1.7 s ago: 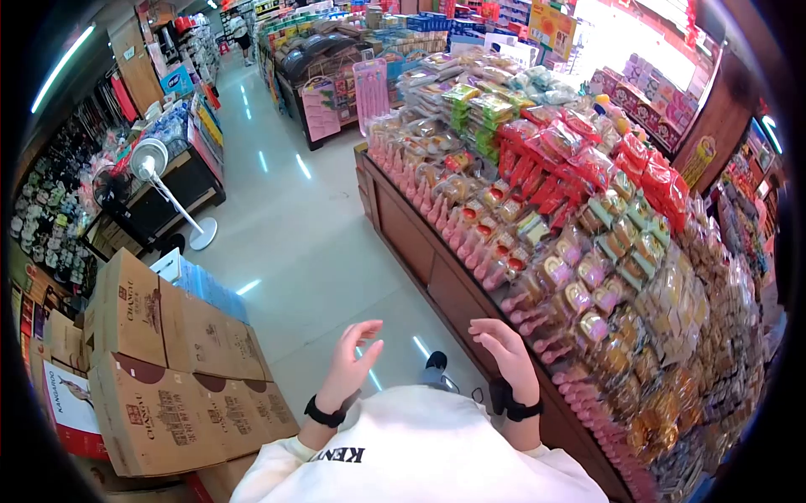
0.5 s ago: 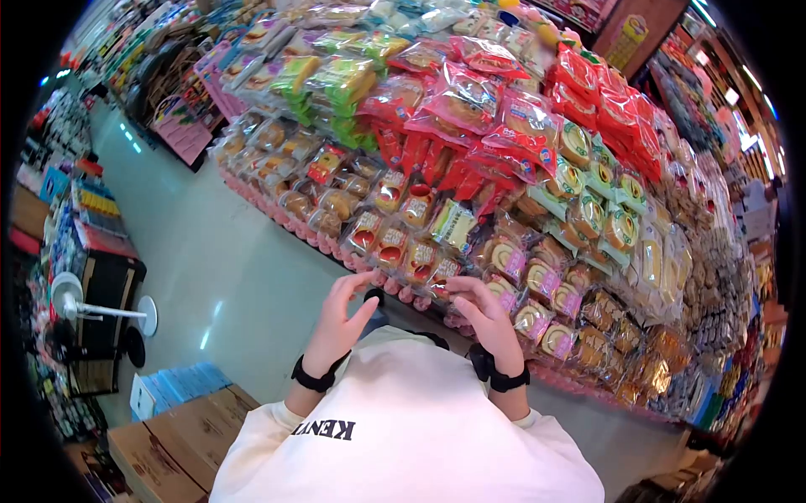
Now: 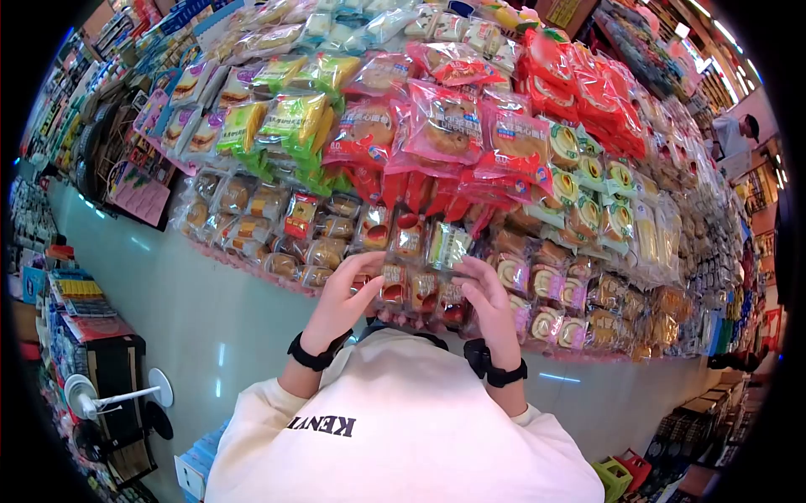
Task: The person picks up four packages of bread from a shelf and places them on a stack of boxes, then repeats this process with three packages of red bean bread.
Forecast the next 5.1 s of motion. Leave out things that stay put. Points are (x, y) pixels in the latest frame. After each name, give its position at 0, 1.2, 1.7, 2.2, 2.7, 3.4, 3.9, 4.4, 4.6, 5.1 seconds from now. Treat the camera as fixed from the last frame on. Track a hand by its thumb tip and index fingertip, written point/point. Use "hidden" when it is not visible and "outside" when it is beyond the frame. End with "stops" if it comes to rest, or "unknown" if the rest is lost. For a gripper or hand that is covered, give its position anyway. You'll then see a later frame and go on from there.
red bean bread package: (442, 126) (403, 165) (429, 291) (389, 434) outside outside outside outside outside outside
left hand: (381, 278)/(382, 252) (386, 218)/(376, 222) (405, 370)/(386, 329) (405, 472)/(382, 455) outside outside outside outside outside outside
right hand: (463, 284)/(464, 258) (467, 193)/(439, 179) (482, 321)/(467, 270) (451, 455)/(401, 416) outside outside outside outside outside outside

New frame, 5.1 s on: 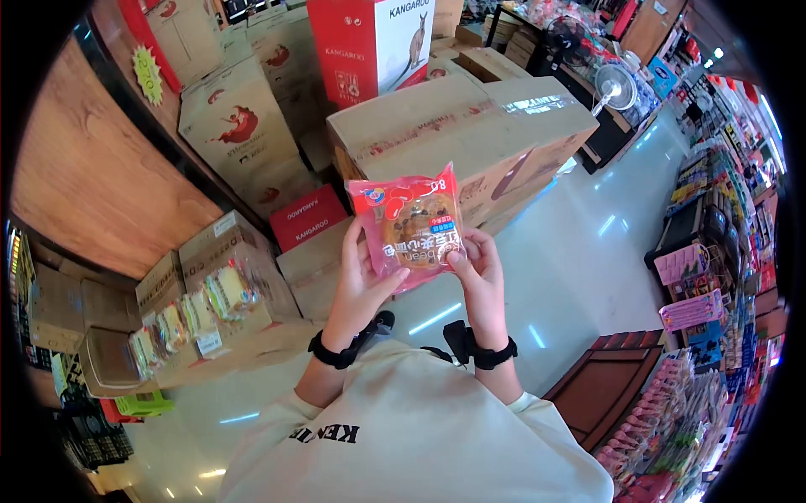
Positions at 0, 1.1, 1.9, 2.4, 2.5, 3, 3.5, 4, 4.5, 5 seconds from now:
red bean bread package: (411, 226) (396, 149) stops
left hand: (406, 268)/(367, 212) (432, 210)/(438, 194) (600, 436)/(620, 416) (602, 492)/(614, 488) (603, 498)/(614, 495) (643, 498)/(647, 498) (647, 502)/(648, 502) outside outside outside
right hand: (451, 253)/(458, 228) (509, 214)/(504, 206) (625, 452)/(626, 444) outside outside outside outside outside outside outside

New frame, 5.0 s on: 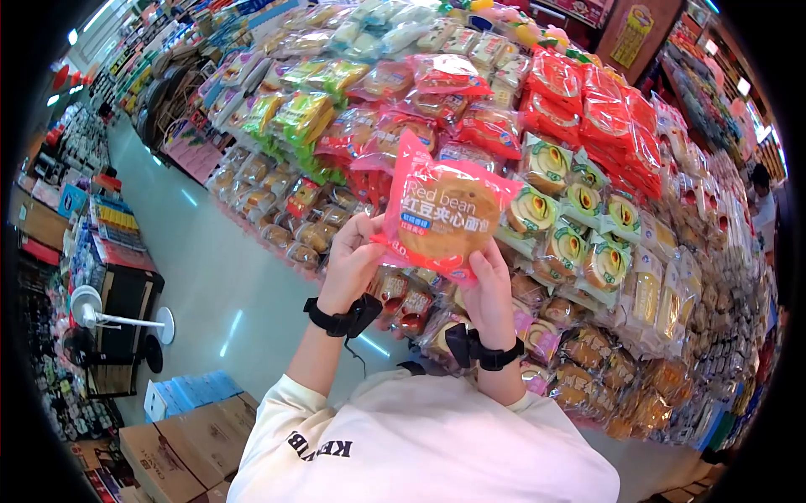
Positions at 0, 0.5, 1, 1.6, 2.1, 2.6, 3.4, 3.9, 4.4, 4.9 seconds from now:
red bean bread package: (443, 214) (302, 311) (205, 452) outside outside outside outside stops
left hand: (381, 245)/(365, 240) (274, 349)/(270, 303) (213, 475)/(188, 445) outside outside outside outside outside outside outside/(183, 488)
right hand: (473, 248)/(468, 218) (332, 342)/(336, 291) (227, 473)/(211, 433) outside outside outside outside outside outside (190, 493)/(185, 485)

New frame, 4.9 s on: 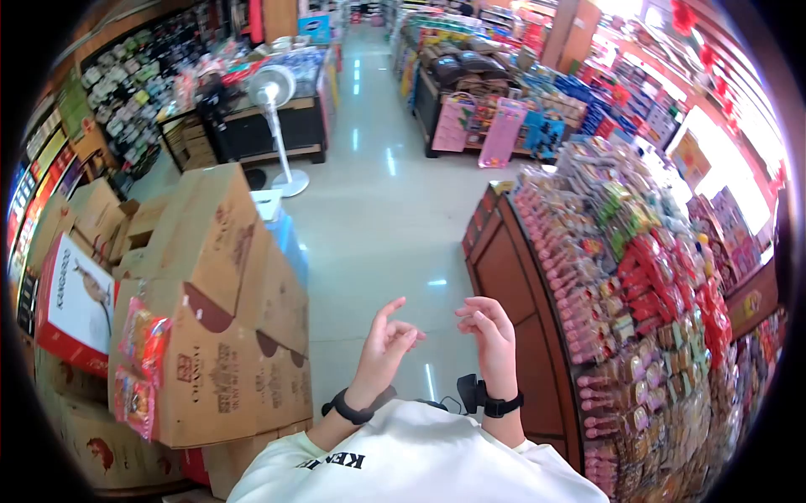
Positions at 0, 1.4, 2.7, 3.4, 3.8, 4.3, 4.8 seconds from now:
red bean bread package: (672, 303) (672, 303) (672, 303) (684, 282) (663, 243) (597, 215) (478, 238)
left hand: (411, 331)/(402, 298) (601, 264)/(601, 250) (672, 290)/(671, 292) (680, 277)/(681, 279) (662, 248)/(661, 249) (597, 254)/(593, 231) (502, 307)/(468, 258)

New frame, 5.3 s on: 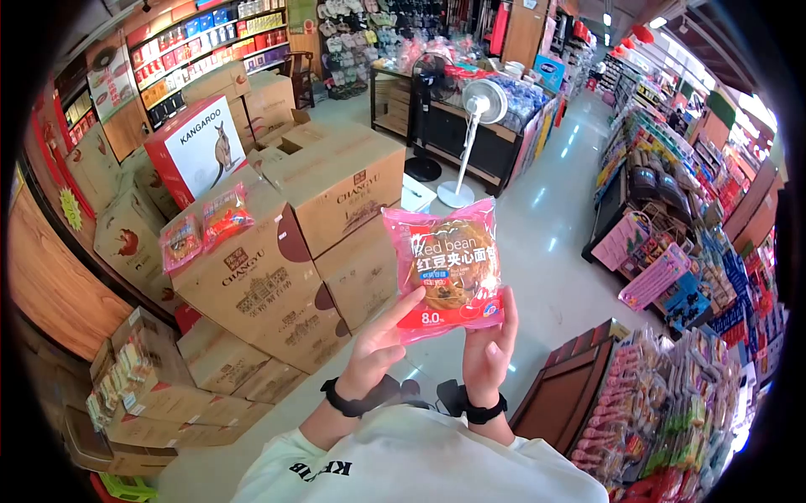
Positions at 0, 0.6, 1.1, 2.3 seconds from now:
red bean bread package: (446, 269) (389, 204) (295, 190) (256, 188)
left hand: (403, 349)/(417, 287) (382, 257)/(375, 221) (289, 223)/(284, 203) (277, 220)/(285, 204)
right hand: (492, 343)/(505, 285) (440, 236)/(432, 206) (331, 209)/(332, 186) (316, 212)/(322, 195)

